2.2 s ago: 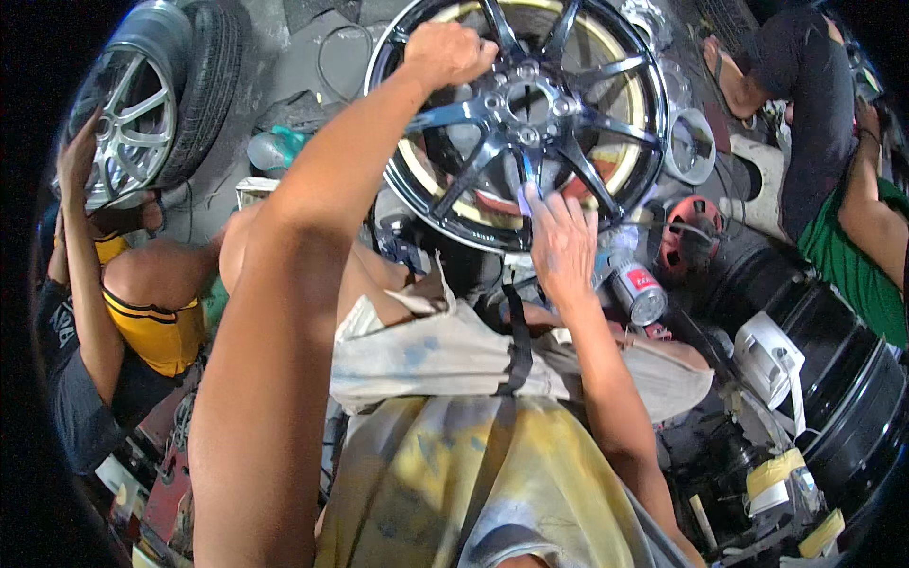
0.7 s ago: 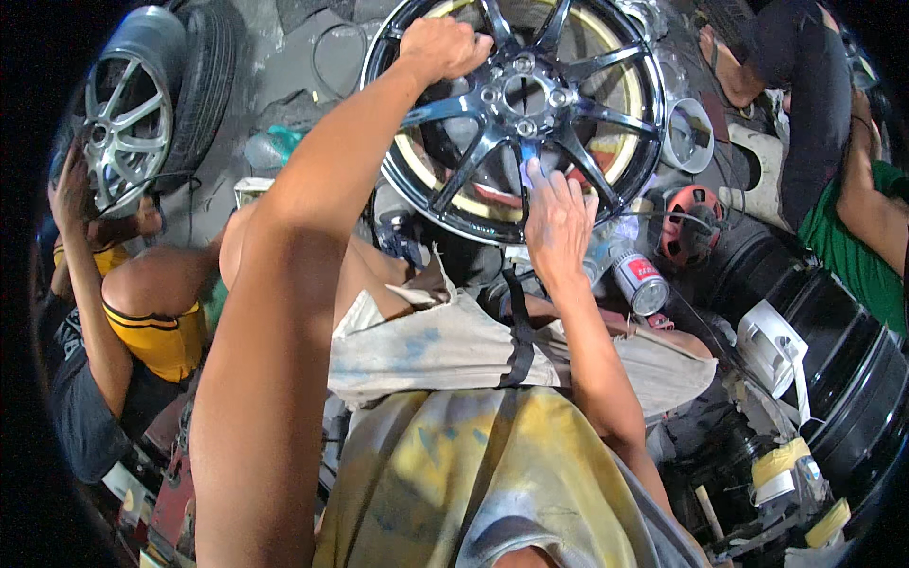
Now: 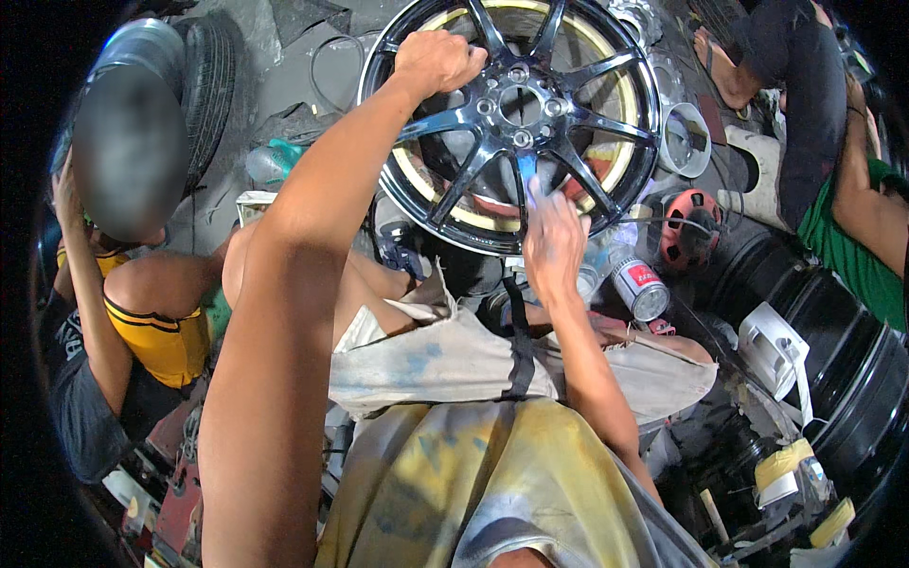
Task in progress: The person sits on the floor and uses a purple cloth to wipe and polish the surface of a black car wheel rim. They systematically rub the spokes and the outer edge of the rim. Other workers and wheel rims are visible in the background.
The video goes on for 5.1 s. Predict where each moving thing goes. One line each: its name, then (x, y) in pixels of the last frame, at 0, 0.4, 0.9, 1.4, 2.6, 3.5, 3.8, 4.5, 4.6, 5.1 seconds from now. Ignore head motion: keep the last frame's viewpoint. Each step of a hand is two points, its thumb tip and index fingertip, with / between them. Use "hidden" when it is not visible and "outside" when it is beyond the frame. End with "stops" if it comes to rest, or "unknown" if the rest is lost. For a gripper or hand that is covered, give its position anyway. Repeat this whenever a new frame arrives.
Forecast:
purple polishing cloth: (534, 192) (539, 180) (532, 198) (527, 200) (527, 191) (528, 177) (525, 187) (608, 164) (604, 174) (557, 181)
left hand: (486, 52)/(450, 57) (478, 51)/(447, 58) (480, 50)/(451, 58) (482, 51)/(450, 60) (483, 54)/(452, 61) (487, 51)/(450, 60) (483, 53)/(448, 60) (523, 221)/(538, 168) (518, 269)/(542, 222) (519, 238)/(529, 192)
right hand: (537, 218)/(539, 181) (537, 197)/(538, 172) (532, 209)/(531, 186) (539, 212)/(533, 180) (539, 211)/(533, 179) (537, 199)/(533, 166) (534, 205)/(532, 176) (611, 180)/(610, 165) (613, 179)/(600, 170) (548, 177)/(550, 174)

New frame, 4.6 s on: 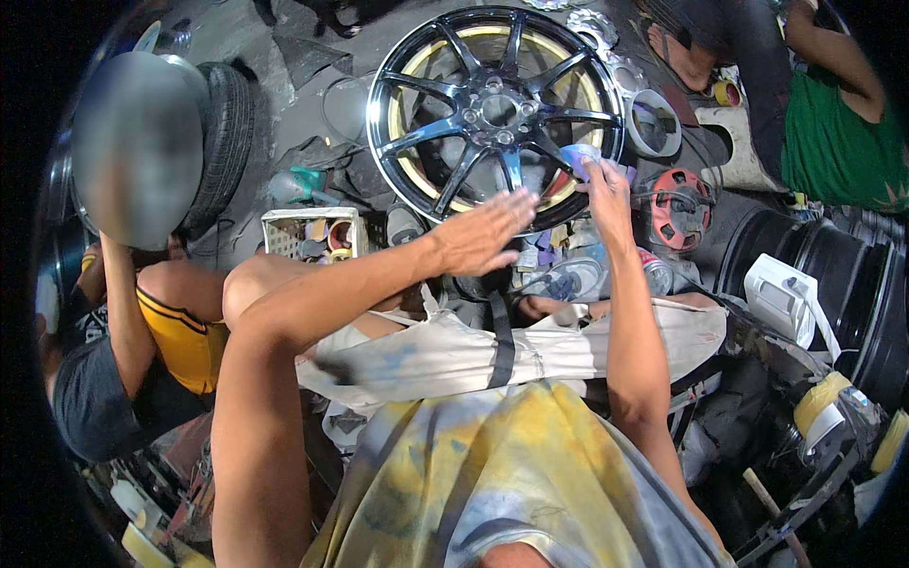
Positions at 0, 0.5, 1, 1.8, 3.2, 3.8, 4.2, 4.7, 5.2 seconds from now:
purple polishing cloth: (578, 158) (540, 173) (537, 173) (535, 173) (536, 184) (534, 180) (528, 176) (527, 172) (524, 160)
left hand: (516, 254)/(531, 209) (512, 223)/(514, 181) (516, 308)/(511, 299) (518, 328)/(515, 319) (512, 332)/(506, 324) (511, 328)/(508, 320) (508, 314)/(507, 309) (491, 240)/(488, 230) (496, 222)/(496, 156)
right hand: (585, 159)/(575, 156) (531, 170)/(533, 169) (523, 165)/(527, 167) (525, 169)/(530, 172) (523, 178)/(542, 198) (521, 174)/(535, 189) (517, 173)/(531, 187) (516, 169)/(530, 186) (511, 162)/(532, 174)

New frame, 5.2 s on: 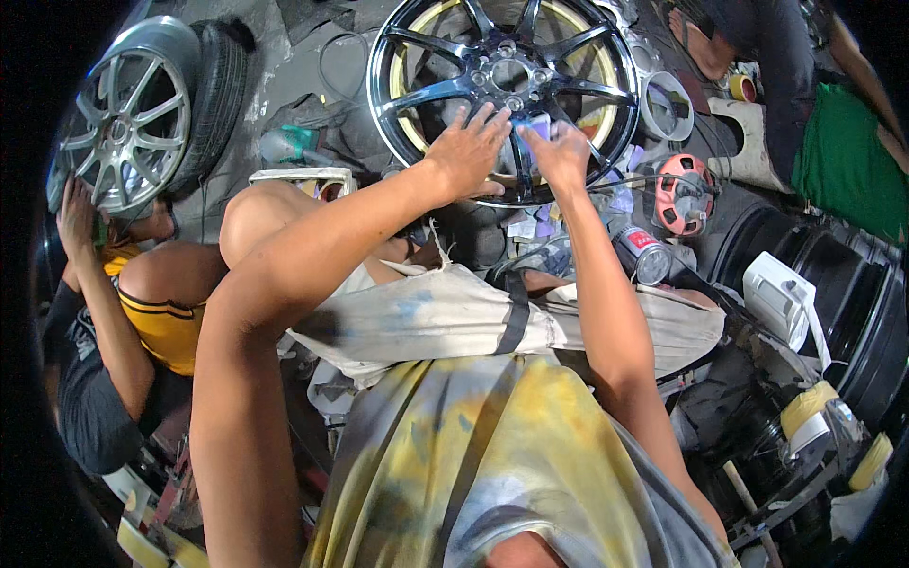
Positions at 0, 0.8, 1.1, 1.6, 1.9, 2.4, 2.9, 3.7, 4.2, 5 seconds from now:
purple polishing cloth: (534, 129) (631, 209) (585, 211) (571, 211) (572, 214) (562, 220) (526, 174) (492, 187) (518, 154) (567, 134)
left hand: (499, 190)/(506, 123) (513, 198)/(512, 119) (525, 212)/(526, 136) (523, 232)/(517, 161) (498, 282)/(497, 277) (471, 307)/(478, 304) (502, 329)/(503, 320) (499, 327)/(509, 319) (500, 249)/(503, 246) (553, 122)/(546, 137)
right hand: (521, 130)/(541, 144) (623, 195)/(622, 202) (580, 211)/(594, 211) (541, 222)/(546, 218) (542, 224)/(546, 221) (550, 235)/(556, 227) (524, 186)/(519, 172) (496, 192)/(483, 183) (524, 153)/(520, 149) (563, 174)/(582, 135)

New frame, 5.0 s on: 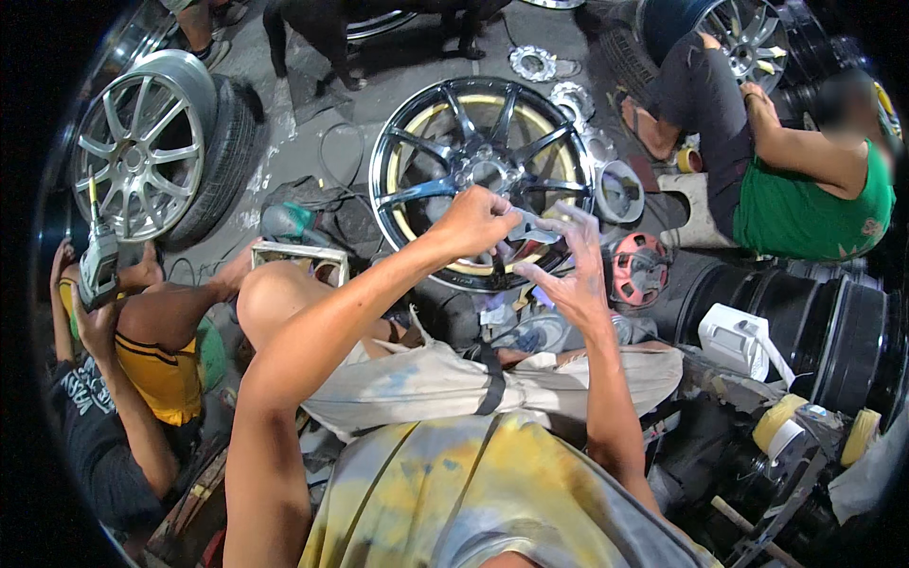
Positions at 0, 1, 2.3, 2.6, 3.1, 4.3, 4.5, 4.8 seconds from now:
purple polishing cloth: (531, 227) (532, 267) (555, 259) (554, 263) (553, 259) (452, 259) (486, 287) (481, 289)
left hand: (520, 218)/(514, 230) (483, 112)/(456, 131) (497, 144)/(472, 144) (490, 155)/(470, 150) (485, 162)/(471, 153) (458, 156)/(438, 160) (452, 158)/(434, 159) (460, 163)/(441, 168)
right hand: (529, 260)/(544, 227) (542, 277)/(534, 273) (549, 286)/(541, 273) (553, 285)/(548, 276) (551, 276)/(550, 274) (469, 279)/(458, 254) (494, 298)/(481, 278) (483, 297)/(472, 288)

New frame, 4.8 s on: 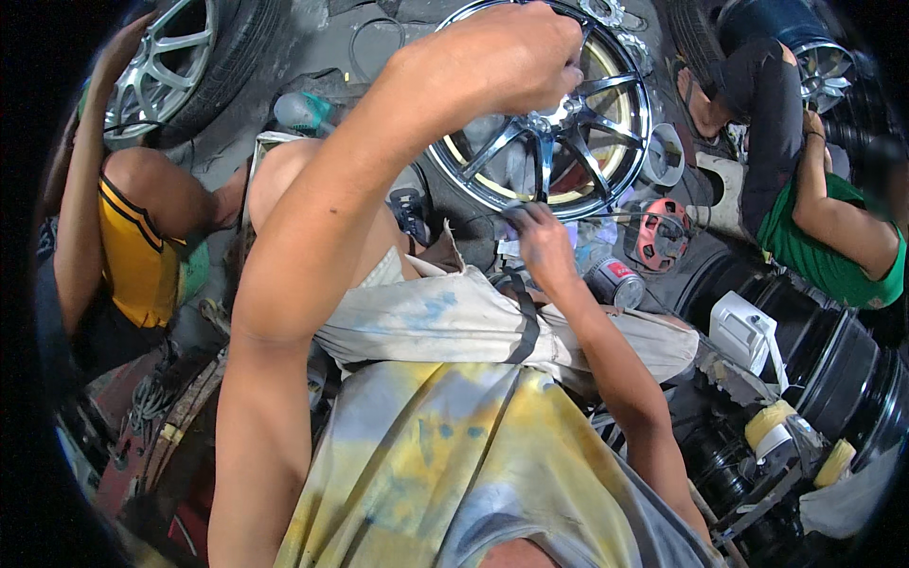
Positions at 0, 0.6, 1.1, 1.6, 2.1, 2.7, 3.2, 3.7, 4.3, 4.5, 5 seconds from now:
purple polishing cloth: (517, 214) (494, 192) (534, 217) (456, 175) (461, 170) (471, 127) (457, 131) (447, 139) (451, 144) (452, 146) (459, 182)
left hand: (570, 66)/(539, 66) (558, 75)/(543, 62) (553, 69)/(539, 64) (514, 33)/(493, 27) (485, 32)/(456, 39) (476, 28)/(463, 25) (475, 32)/(465, 28) (484, 38)/(473, 34) (482, 39)/(471, 35) (503, 53)/(492, 48) (504, 59)/(484, 56)
right hand: (517, 224)/(508, 212) (506, 215)/(497, 200) (524, 227)/(516, 213) (465, 199)/(451, 165) (453, 183)/(448, 154) (453, 145)/(454, 144) (448, 134)/(454, 135) (448, 149)/(435, 132) (449, 154)/(445, 141) (451, 159)/(445, 146) (458, 186)/(457, 177)

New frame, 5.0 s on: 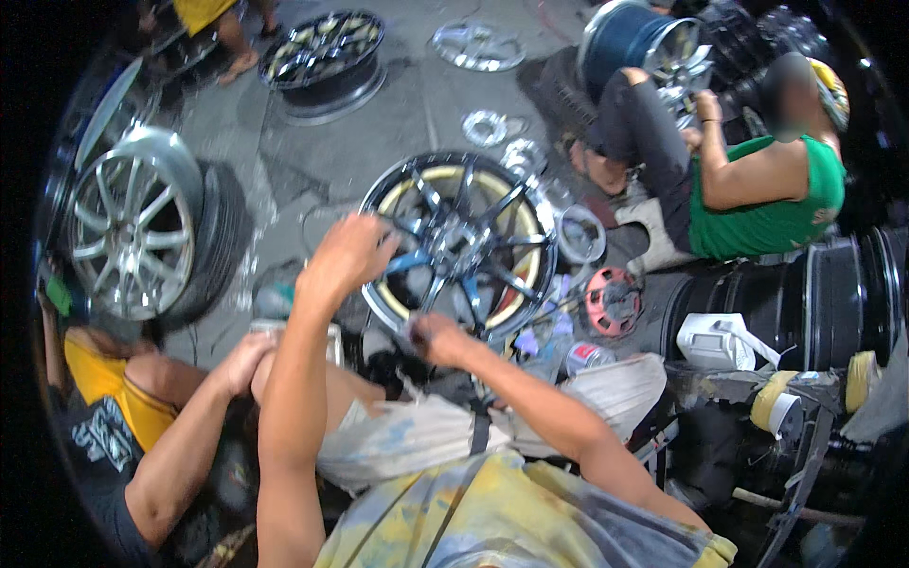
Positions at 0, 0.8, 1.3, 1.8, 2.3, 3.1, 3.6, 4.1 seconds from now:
purple polishing cloth: (413, 334) (518, 279) (535, 272) (508, 270) (482, 299) (575, 303) (548, 332) hidden
left hand: (396, 239)/(385, 240) (397, 260)/(386, 259) (419, 301)/(406, 299) (437, 300)/(419, 301) (419, 240)/(424, 229) (505, 337)/(491, 285) (453, 290)/(432, 289) (376, 270)/(358, 277)
right hand: (413, 337)/(411, 330) (515, 283)/(513, 279) (537, 275)/(534, 268) (511, 276)/(509, 274) (485, 299)/(472, 311) (570, 304)/(570, 309) (532, 343)/(556, 333) (532, 339)/(540, 335)

